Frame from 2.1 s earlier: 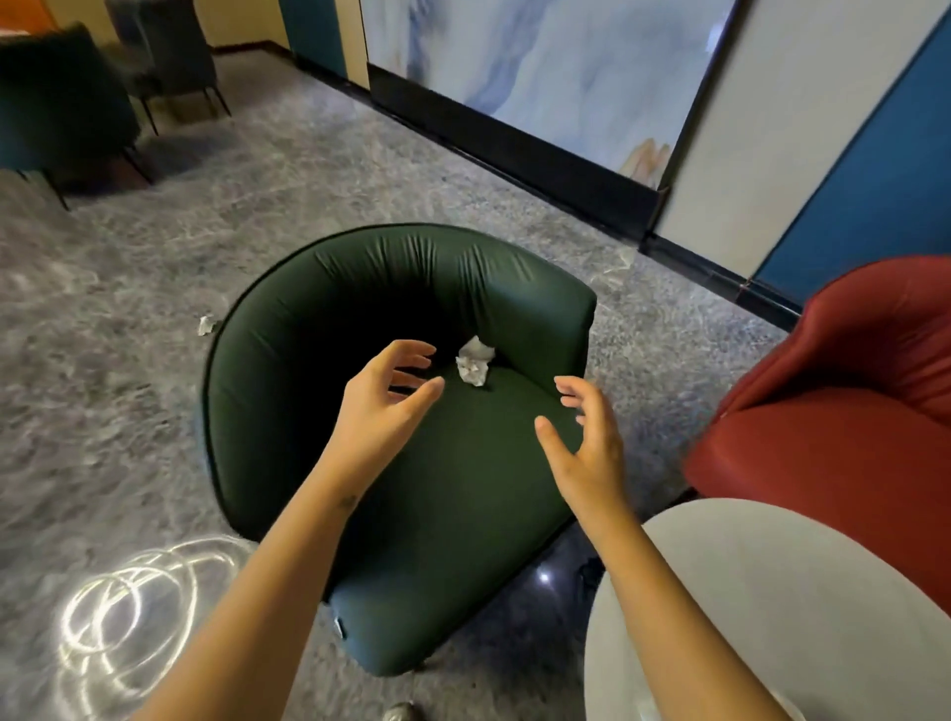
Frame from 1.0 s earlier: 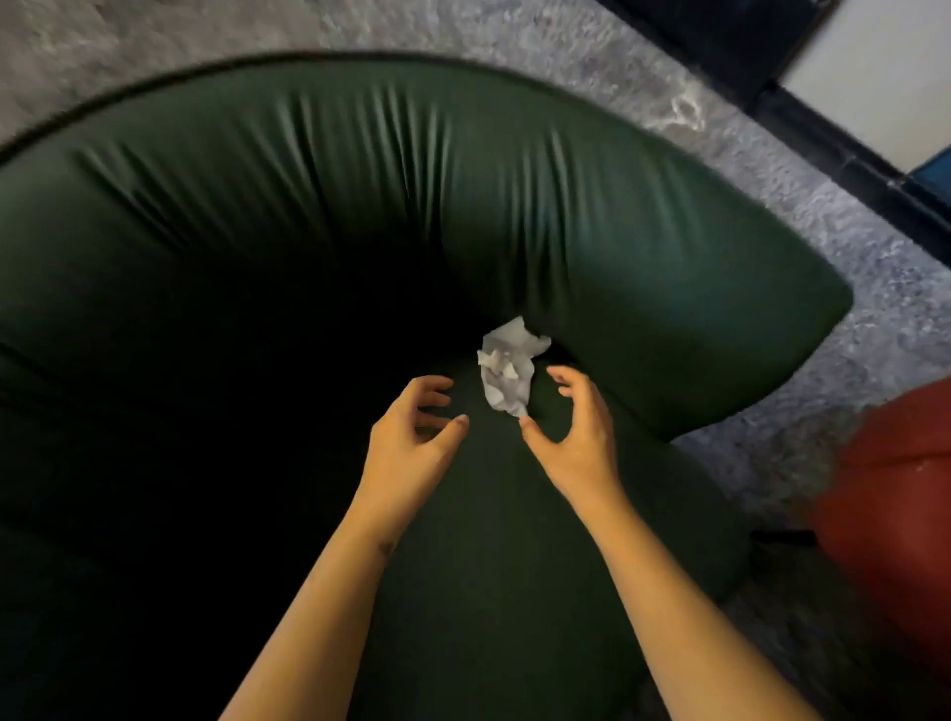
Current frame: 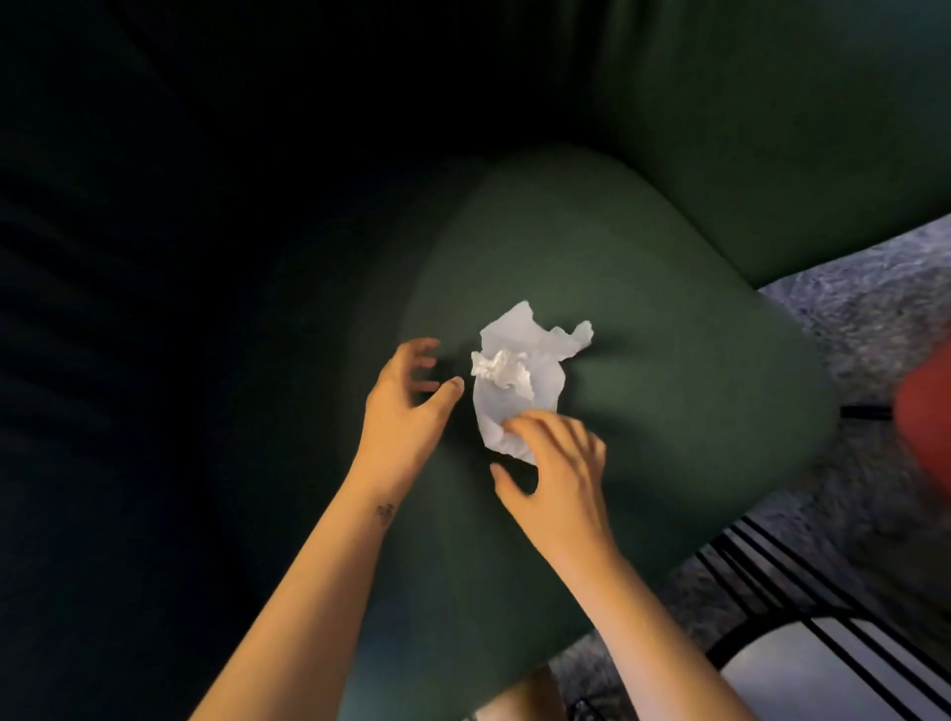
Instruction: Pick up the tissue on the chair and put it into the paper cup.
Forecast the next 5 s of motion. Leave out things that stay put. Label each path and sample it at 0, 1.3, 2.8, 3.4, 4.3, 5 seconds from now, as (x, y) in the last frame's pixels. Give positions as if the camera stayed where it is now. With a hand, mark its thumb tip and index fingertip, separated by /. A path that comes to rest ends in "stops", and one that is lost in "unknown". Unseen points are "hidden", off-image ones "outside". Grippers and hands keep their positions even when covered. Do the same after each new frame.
large crumpled white tissue: (520, 372) (518, 416) hidden outside outside outside
left hand: (457, 377)/(443, 342) (483, 418)/(489, 400) unknown
right hand: (494, 471)/(503, 435) (529, 463)/(498, 435) unknown

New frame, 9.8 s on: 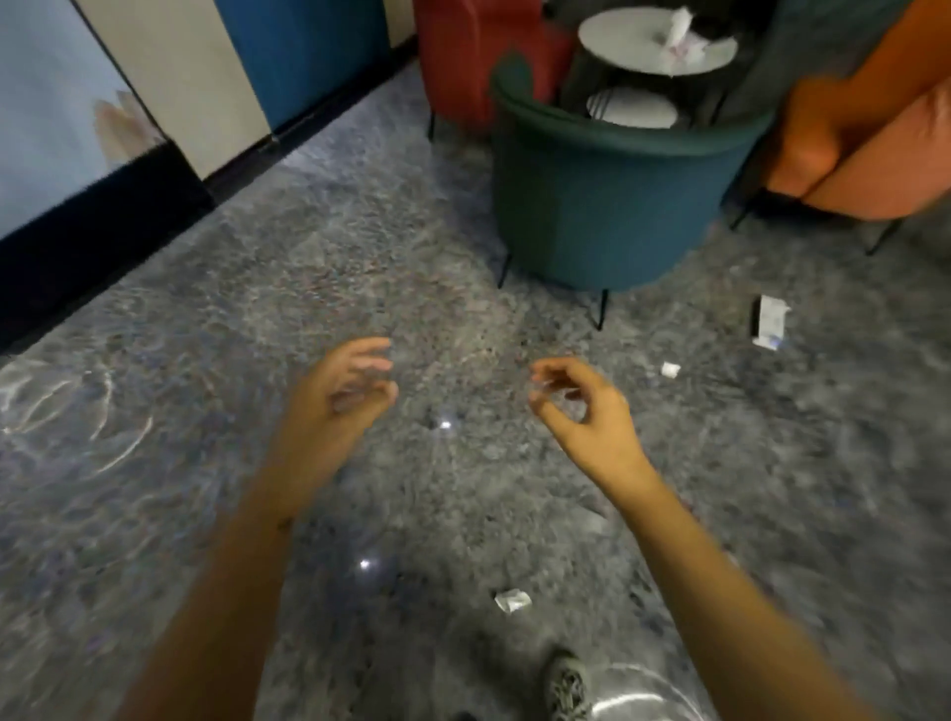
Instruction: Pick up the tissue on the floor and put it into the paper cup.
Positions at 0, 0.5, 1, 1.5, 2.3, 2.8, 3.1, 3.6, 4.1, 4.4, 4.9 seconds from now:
crushed paper cup: (513, 601) (513, 601) (513, 601) (514, 582) (664, 381) (743, 198) (771, 192) (701, 300) (664, 339) (673, 332) (779, 258)
square white tissue piece: (670, 369) (670, 369) (670, 369) (670, 369) (670, 369) (670, 369) (670, 369) (670, 369) (670, 369) (684, 353) (802, 254)
left hand: (392, 394)/(392, 350) (502, 526)/(506, 504) (513, 597)/(511, 580) (513, 581)/(513, 565) (685, 397)/(682, 366) (768, 198)/(754, 182) (795, 191)/(783, 180) (716, 300)/(708, 291) (675, 339)/(668, 331) (684, 334)/(682, 324) (806, 254)/(792, 251)
right hand: (527, 395)/(526, 375) (560, 525)/(563, 504) (523, 610)/(522, 587) (517, 593)/(515, 574) (802, 433)/(832, 394) (862, 266)/(885, 243) (844, 253)/(860, 235) (715, 324)/(722, 312) (671, 380)/(672, 365) (687, 357)/(688, 355) (797, 260)/(798, 258)

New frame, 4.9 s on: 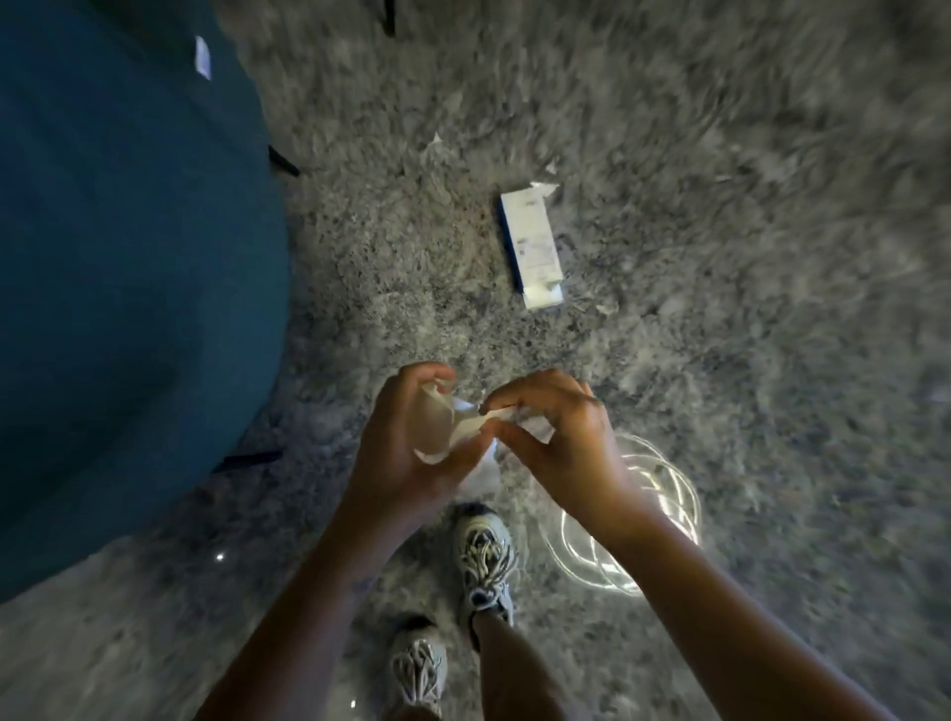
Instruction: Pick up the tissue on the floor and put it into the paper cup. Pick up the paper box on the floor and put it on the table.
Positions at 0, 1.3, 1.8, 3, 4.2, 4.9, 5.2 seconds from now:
crushed paper cup: (435, 421) (471, 126) (470, 143) (471, 121) hidden hidden hidden
square white tissue piece: (478, 450) (492, 133) (488, 149) (494, 130) hidden hidden hidden
small white tissue scrap: (545, 189) (545, 189) (546, 179) (492, 123) hidden hidden hidden
blue and white paper box: (530, 247) (530, 247) (530, 247) (530, 247) hidden hidden outside
left hand: (492, 433)/(459, 376) (493, 134)/(480, 118) (489, 148)/(478, 132) (492, 124)/(479, 112) unknown
right hand: (483, 419)/(483, 401) (554, 181)/(555, 160) (547, 181)/(549, 176) (496, 199)/(522, 163) unknown

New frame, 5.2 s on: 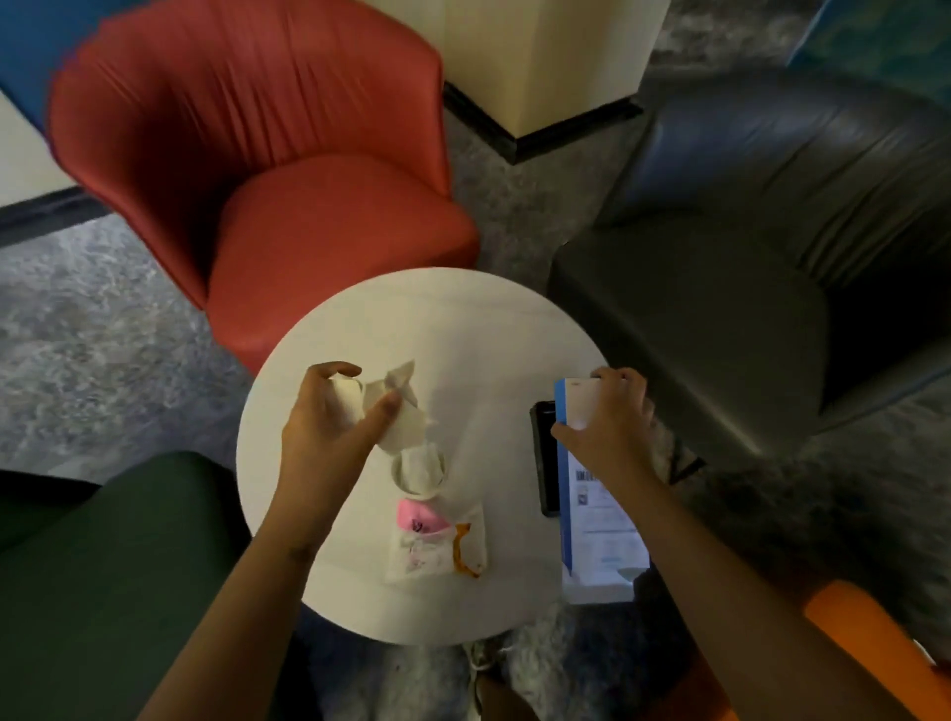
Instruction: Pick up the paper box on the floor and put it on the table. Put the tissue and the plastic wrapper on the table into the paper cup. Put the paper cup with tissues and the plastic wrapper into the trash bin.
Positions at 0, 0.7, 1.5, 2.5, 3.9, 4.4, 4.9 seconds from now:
large crumpled white tissue: (421, 464) (421, 464) (421, 464) (421, 464) (502, 458) outside hidden
white paper cup: (419, 476) (419, 476) (419, 476) (419, 476) (501, 472) outside hidden
pink and white plastic wrapper: (437, 541) (437, 541) (421, 543) (386, 589) (390, 477) outside hidden
crushed paper cup: (348, 398) (352, 395) (316, 530) (344, 606) hidden hidden hidden
square white tissue piece: (398, 416) (389, 408) (357, 536) (369, 624) hidden hidden hidden
small white tissue scrap: (389, 394) (381, 395) (346, 520) hidden hidden hidden hidden
blue and white paper box: (600, 494) (570, 462) (570, 462) (570, 462) (570, 462) (570, 462) hidden
left hand: (395, 392)/(359, 372) (383, 389)/(360, 378) (345, 517)/(322, 506) (374, 590)/(357, 568) (402, 479)/(386, 447) outside unknown
right hand: (553, 419)/(595, 372) (474, 391)/(488, 354) (432, 575)/(446, 524) (382, 595)/(394, 579) (455, 485)/(516, 442) outside unknown

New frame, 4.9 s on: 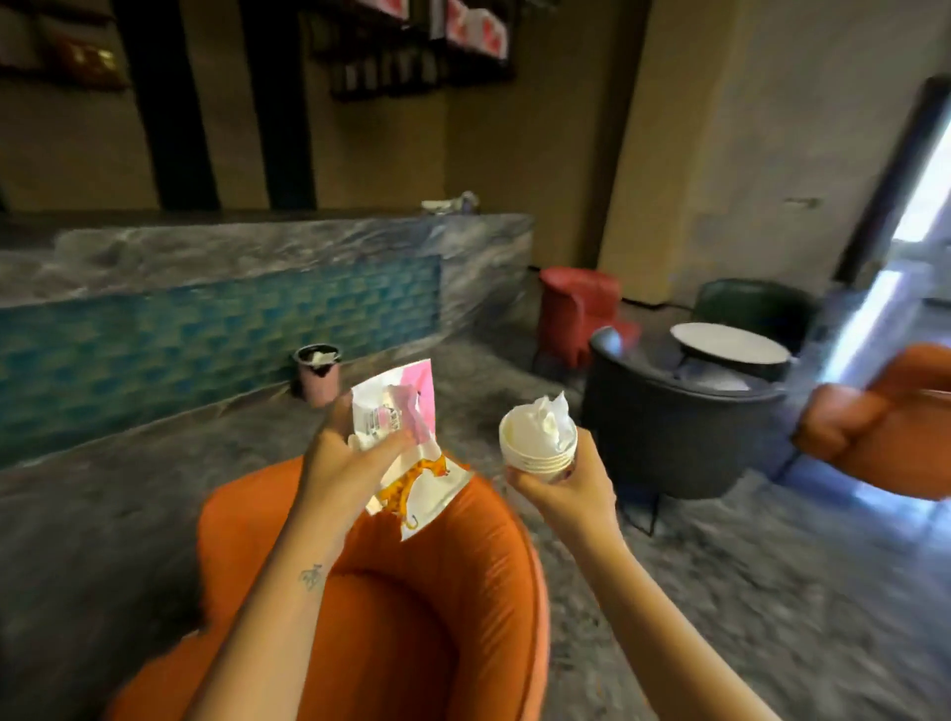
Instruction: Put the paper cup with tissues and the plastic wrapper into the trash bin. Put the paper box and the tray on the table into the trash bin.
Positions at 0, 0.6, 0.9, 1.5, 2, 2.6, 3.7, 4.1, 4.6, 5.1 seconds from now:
large crumpled white tissue: (544, 424) (765, 350) (695, 286) (528, 255) (402, 252) (345, 267) hidden hidden hidden hidden
white paper cup: (538, 447) (757, 369) (690, 302) (527, 265) (403, 259) (345, 271) hidden hidden hidden hidden
pink and white plastic wrapper: (404, 439) (672, 357) (627, 305) (492, 269) (380, 257) (317, 268) (317, 348) (317, 348) hidden hidden
left hand: (411, 434)/(394, 405) (683, 346)/(675, 331) (634, 295)/(629, 284) (497, 262)/(491, 253) (386, 250)/(379, 248) (320, 259)/(318, 259) (308, 314)/(302, 317) (278, 258)/(273, 255) (251, 224)/(245, 218) (235, 231)/(228, 225)
right hand: (501, 470)/(539, 433) (735, 375)/(767, 355) (675, 306)/(695, 290) (519, 267)/(528, 260) (398, 261)/(402, 256) (340, 272)/(346, 267) (318, 312)/(318, 310) (285, 259)/(281, 257) (242, 220)/(233, 218) (201, 234)/(193, 227)

